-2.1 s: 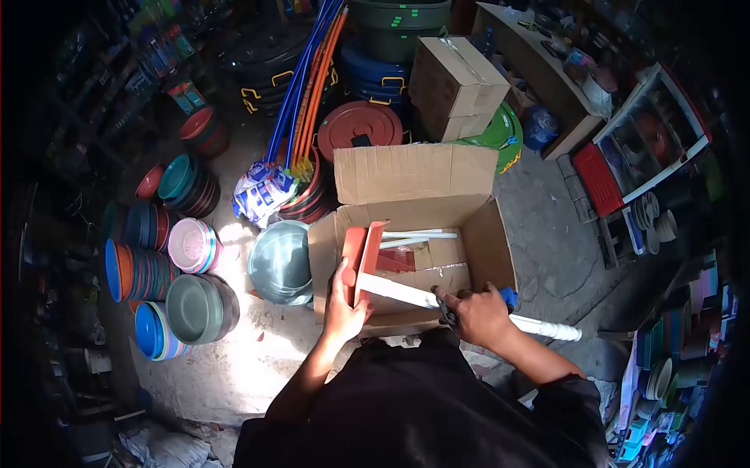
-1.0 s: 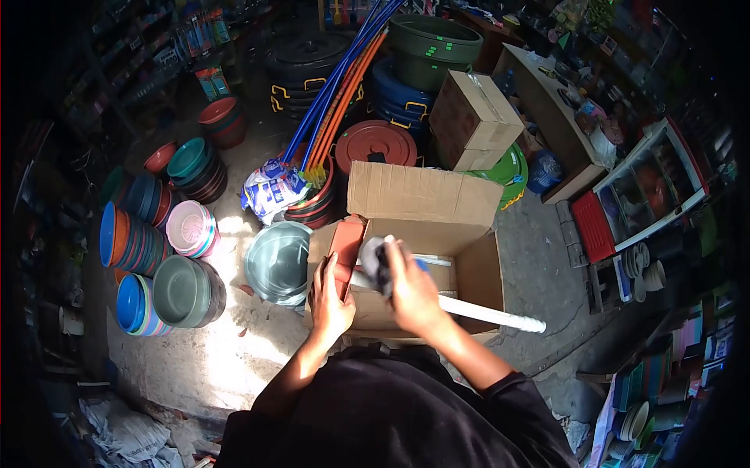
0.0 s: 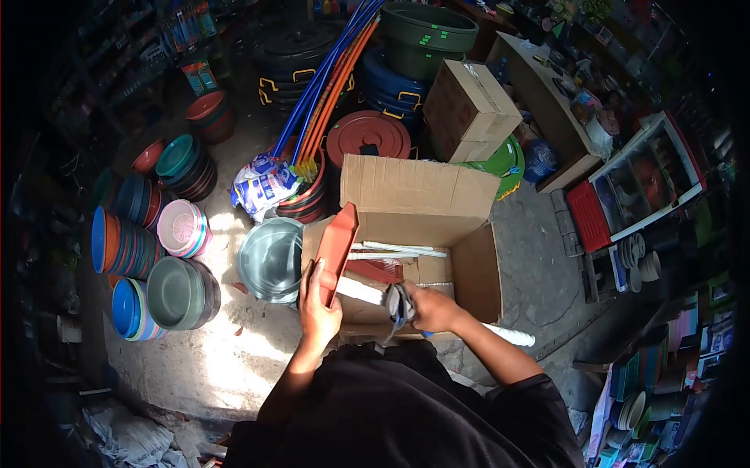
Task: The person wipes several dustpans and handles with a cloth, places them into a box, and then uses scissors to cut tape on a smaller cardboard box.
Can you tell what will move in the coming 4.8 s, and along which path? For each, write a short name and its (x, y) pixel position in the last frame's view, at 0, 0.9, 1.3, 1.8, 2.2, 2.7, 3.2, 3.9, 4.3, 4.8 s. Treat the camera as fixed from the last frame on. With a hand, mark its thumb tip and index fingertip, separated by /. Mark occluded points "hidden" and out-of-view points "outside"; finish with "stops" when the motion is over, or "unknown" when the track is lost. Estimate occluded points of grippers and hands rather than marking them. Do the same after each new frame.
blue and gray cloth: (400, 305) (535, 245) (481, 243) (281, 284) (130, 309) (61, 353) hidden hidden outside outside
red dustpan with white handle: (357, 290) (368, 308) (358, 365) (262, 389) (195, 394) (139, 419) outside outside outside outside
left hand: (330, 298)/(321, 263) (323, 323)/(297, 301) (324, 403)/(293, 400) (220, 430)/(211, 439) (174, 440)/(169, 443) (137, 449)/(142, 459) outside outside stops
right hand: (408, 325)/(404, 294) (536, 248)/(533, 248) (484, 250)/(483, 252) (285, 287)/(285, 272) (124, 307)/(133, 307) (63, 355)/(63, 352) unknown

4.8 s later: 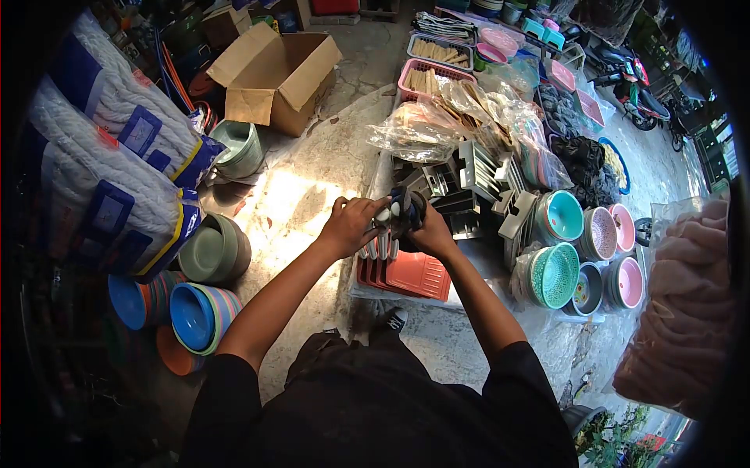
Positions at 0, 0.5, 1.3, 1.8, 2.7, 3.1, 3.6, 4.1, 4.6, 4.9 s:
blue and gray cloth: (409, 212) (408, 215) (407, 231) (409, 230) (408, 227) (426, 249) (386, 326) (318, 370) (315, 253) (257, 120)
red dustpan with white handle: (396, 250) (397, 256) (401, 270) (396, 268) (392, 265) (391, 255) (391, 255) (391, 255) (391, 255) hidden
left hand: (380, 232)/(388, 203) (378, 229)/(388, 205) (377, 232)/(387, 213) (382, 234)/(392, 208) (378, 232)/(390, 205) (375, 239)/(387, 203) (297, 323)/(302, 301) (207, 313)/(209, 304) (207, 250)/(207, 247) (199, 212)/(199, 215)
right hand: (401, 223)/(408, 196) (397, 225)/(407, 201) (395, 240)/(407, 215) (395, 239)/(411, 210) (393, 234)/(412, 213) (414, 259)/(431, 245) (376, 336)/(380, 333) (316, 361)/(321, 372) (311, 249)/(313, 248) (257, 123)/(259, 118)

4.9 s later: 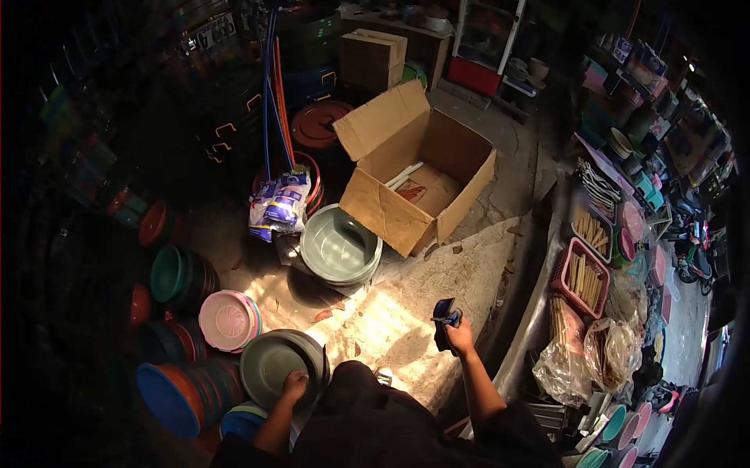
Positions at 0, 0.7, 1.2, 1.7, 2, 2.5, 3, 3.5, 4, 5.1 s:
blue and gray cloth: (445, 321) (438, 188) (433, 178) (420, 192) (418, 185) (439, 174) (487, 150) (489, 130) (440, 131) (433, 118)
red dustpan: (410, 193) (410, 193) (410, 193) (410, 193) (400, 189) (421, 171) (447, 163) (431, 158) (445, 125) (446, 123)
left hand: (309, 377)/(304, 374) (359, 248)/(355, 249) (407, 191)/(402, 192) (434, 183)/(430, 189) (436, 185)/(432, 191) (437, 189)/(431, 196) (430, 182)/(431, 186) (415, 168)/(415, 171) (430, 133)/(430, 134) (429, 129)/(427, 129)
right hand: (446, 327)/(447, 317) (443, 190)/(442, 184) (436, 177)/(434, 174) (423, 192)/(416, 189) (421, 183)/(415, 181) (441, 170)/(437, 171) (489, 150)/(479, 151) (492, 126)/(491, 123) (455, 148)/(434, 137) (447, 130)/(425, 117)

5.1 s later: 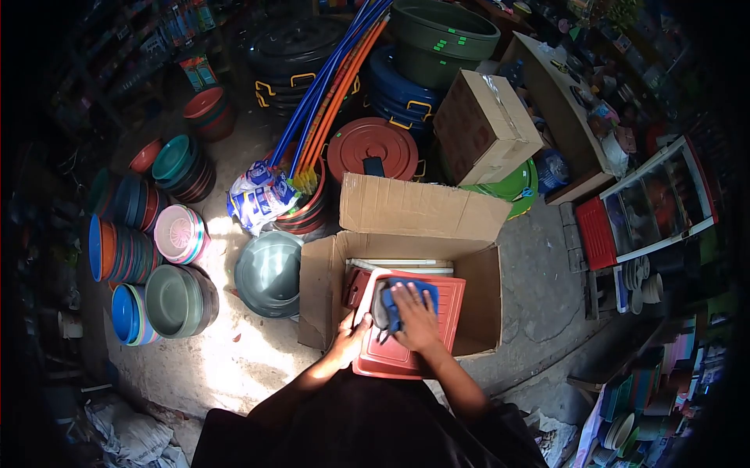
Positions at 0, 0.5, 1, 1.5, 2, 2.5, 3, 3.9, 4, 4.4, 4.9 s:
blue and gray cloth: (404, 303) (410, 332) (378, 353) (396, 374) (437, 314) (438, 296) (383, 333) (450, 286) (432, 286) (432, 307) (391, 350)
red dustpan: (410, 325) (389, 306) (383, 300) (378, 329) (398, 323) (382, 324) (388, 297) (394, 321) (405, 326) (399, 338) (393, 325)
left hand: (368, 318)/(373, 311) (349, 312)/(351, 303) (352, 312)/(341, 304) (371, 379)/(360, 358) (372, 342)/(364, 342) (335, 327)/(361, 335) (363, 294)/(380, 304) (353, 305)/(371, 313) (369, 311)/(378, 317) (377, 337)/(361, 338) (365, 337)/(366, 333)
right hand: (400, 333)/(395, 294) (414, 363)/(406, 333) (370, 376)/(373, 347) (414, 383)/(395, 363) (419, 335)/(430, 305) (420, 312)/(421, 300) (369, 369)/(368, 340) (430, 304)/(435, 291) (415, 309)/(425, 288) (435, 328)/(427, 317) (396, 359)/(389, 341)

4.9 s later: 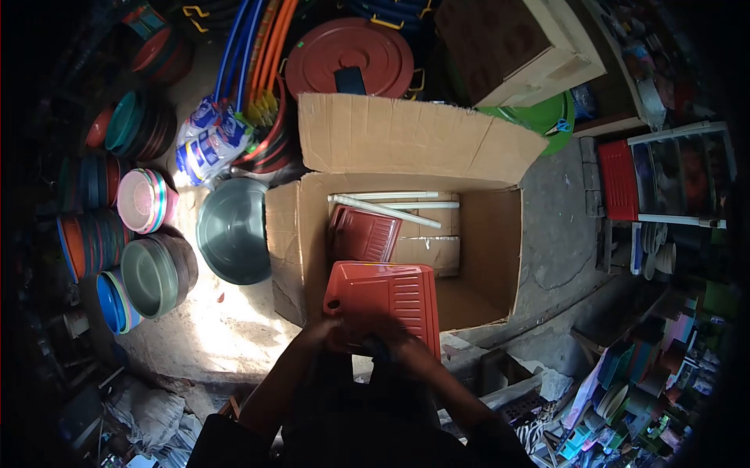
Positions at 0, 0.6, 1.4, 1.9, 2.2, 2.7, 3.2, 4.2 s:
blue and gray cloth: (377, 347) (406, 220) (441, 326) (362, 397) (350, 445) (341, 439) (345, 381) (351, 356)
red dustpan: (382, 304) (346, 271) (351, 294) (324, 328) (302, 333) (302, 317) (232, 309) (235, 293)
white plastic handle: (386, 212) (382, 211) (534, 266) (532, 381) (513, 438) (515, 434) (443, 312) (374, 348)
left hand: (345, 323)/(347, 315) (338, 295)/(321, 276) (331, 327)/(314, 290) (292, 368)/(272, 320) (281, 364)/(254, 318) (287, 349)/(248, 314) (266, 345)/(221, 308) (249, 348)/(223, 321)
right hand: (385, 358)/(375, 336) (410, 226)/(411, 213) (435, 324)/(433, 317) (346, 398)/(371, 372) (339, 445)/(363, 423) (321, 423)/(337, 429) (337, 382)/(345, 358) (363, 376)/(360, 351)

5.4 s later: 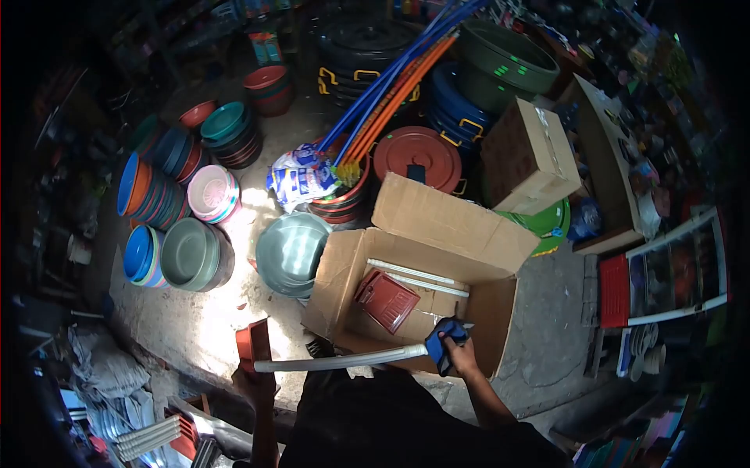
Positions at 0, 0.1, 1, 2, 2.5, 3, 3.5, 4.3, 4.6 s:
blue and gray cloth: (445, 343) (419, 338) (157, 276) (52, 360) hidden outside outside outside (96, 432)
red dustpan: (254, 350) (253, 369) (209, 395) (173, 408) (151, 449) (174, 453) (176, 451) stops
white plastic handle: (357, 359) (345, 364) (199, 334) (108, 378) (125, 454) (161, 467) (165, 460) stops
left hand: (269, 369)/(248, 363) (257, 383)/(239, 381) (165, 402)/(156, 402) (123, 411)/(128, 420) (110, 437)/(114, 445) (123, 448)/(124, 459) (125, 448)/(125, 461) (119, 447)/(117, 458) (98, 421)/(93, 424)
right hand: (441, 334)/(444, 332) (408, 335)/(414, 328) (152, 281)/(153, 272) (53, 360)/(55, 364) unknown

